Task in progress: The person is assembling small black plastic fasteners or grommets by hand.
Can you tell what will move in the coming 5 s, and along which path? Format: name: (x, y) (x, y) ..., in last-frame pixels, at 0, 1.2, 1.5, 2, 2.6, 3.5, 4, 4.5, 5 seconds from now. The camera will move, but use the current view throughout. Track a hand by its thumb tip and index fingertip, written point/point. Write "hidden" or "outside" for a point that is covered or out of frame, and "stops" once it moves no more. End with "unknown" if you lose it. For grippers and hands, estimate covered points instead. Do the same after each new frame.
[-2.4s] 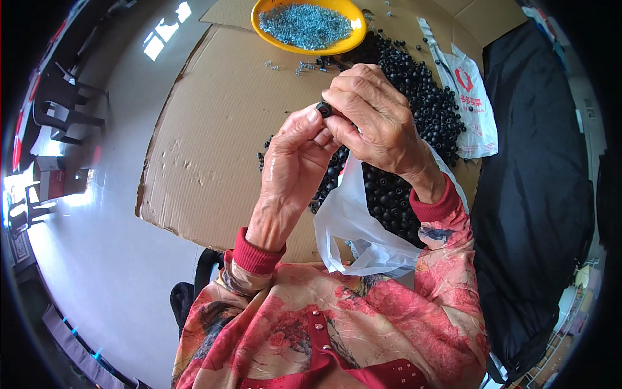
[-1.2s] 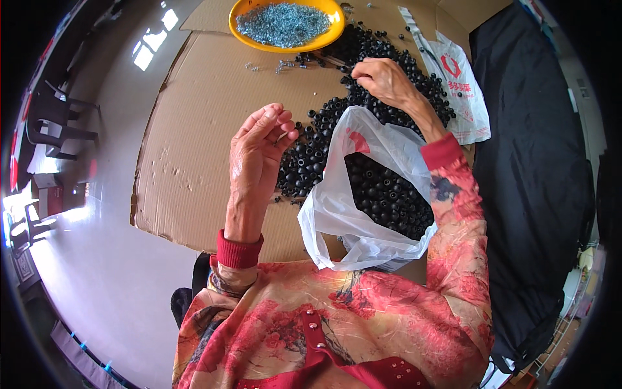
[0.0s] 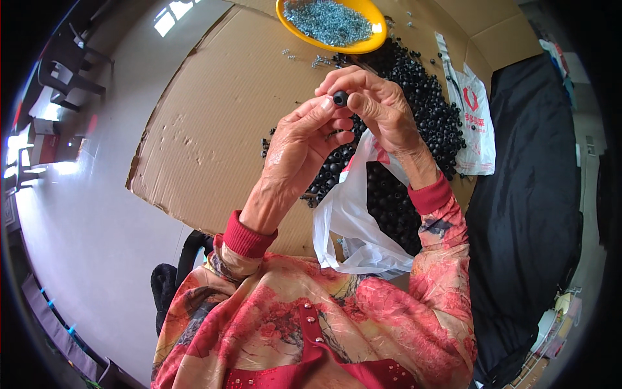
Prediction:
round black plastic fastener: (340, 98) (318, 106) (315, 111) (300, 103) (297, 95) (297, 91) (288, 95) (261, 78) (259, 77)
left hand: (326, 99)/(340, 101) (304, 103)/(326, 103) (306, 108)/(322, 107) (289, 104)/(301, 106) (284, 96)/(302, 96) (293, 96)/(300, 88) (279, 96)/(292, 89) (251, 82)/(263, 78) (253, 86)/(270, 76)
right hand: (351, 98)/(334, 92) (327, 115)/(322, 97) (320, 119)/(317, 105) (350, 78)/(347, 72) (324, 82)/(332, 82) (306, 93)/(317, 88) (294, 87)/(301, 87) (292, 121)/(292, 121) (313, 69)/(310, 63)

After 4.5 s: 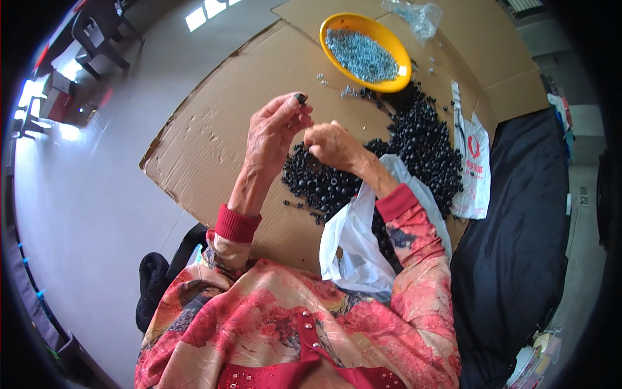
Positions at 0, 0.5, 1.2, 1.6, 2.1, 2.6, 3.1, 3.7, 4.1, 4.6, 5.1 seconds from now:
round black plastic fastener: (300, 98) (305, 97) (383, 118) (392, 123) (393, 128) (400, 133) (405, 137) (406, 132) (402, 133) (394, 133) hidden
small black plastic plunger: hidden (350, 97) (414, 118) (406, 126) (405, 129) (410, 132) hidden hidden hidden hidden hidden
left hand: (291, 99)/(301, 98) (298, 104)/(314, 100) (369, 117)/(389, 117) (379, 124)/(393, 124) (381, 128)/(392, 121) (387, 129)/(399, 128) (395, 135)/(405, 134) (395, 133)/(404, 127) (389, 129)/(400, 130) (383, 130)/(393, 133) (350, 109)/(364, 114)
right hand: (312, 144)/(313, 144) (353, 103)/(351, 97) (415, 126)/(413, 110) (410, 135)/(410, 124) (412, 134)/(408, 125) (415, 134)/(412, 129) (419, 136)/(415, 132) (411, 144)/(421, 124) (406, 142)/(416, 123) (398, 139)/(407, 129) (408, 174)/(418, 165)

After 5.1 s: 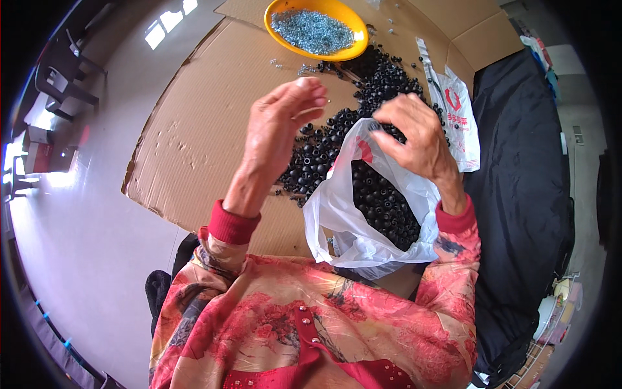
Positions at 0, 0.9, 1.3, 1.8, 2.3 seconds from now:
round black plastic fastener: hidden (311, 121) (308, 96) (313, 92) (304, 97)
left hand: (299, 81)/(317, 83) (265, 105)/(272, 106) (297, 98)/(309, 97) (294, 98)/(311, 101) (289, 101)/(308, 104)
right hand: (378, 132)/(385, 121) (316, 122)/(313, 119) (315, 101)/(307, 92) (318, 95)/(310, 88) (308, 106)/(310, 91)

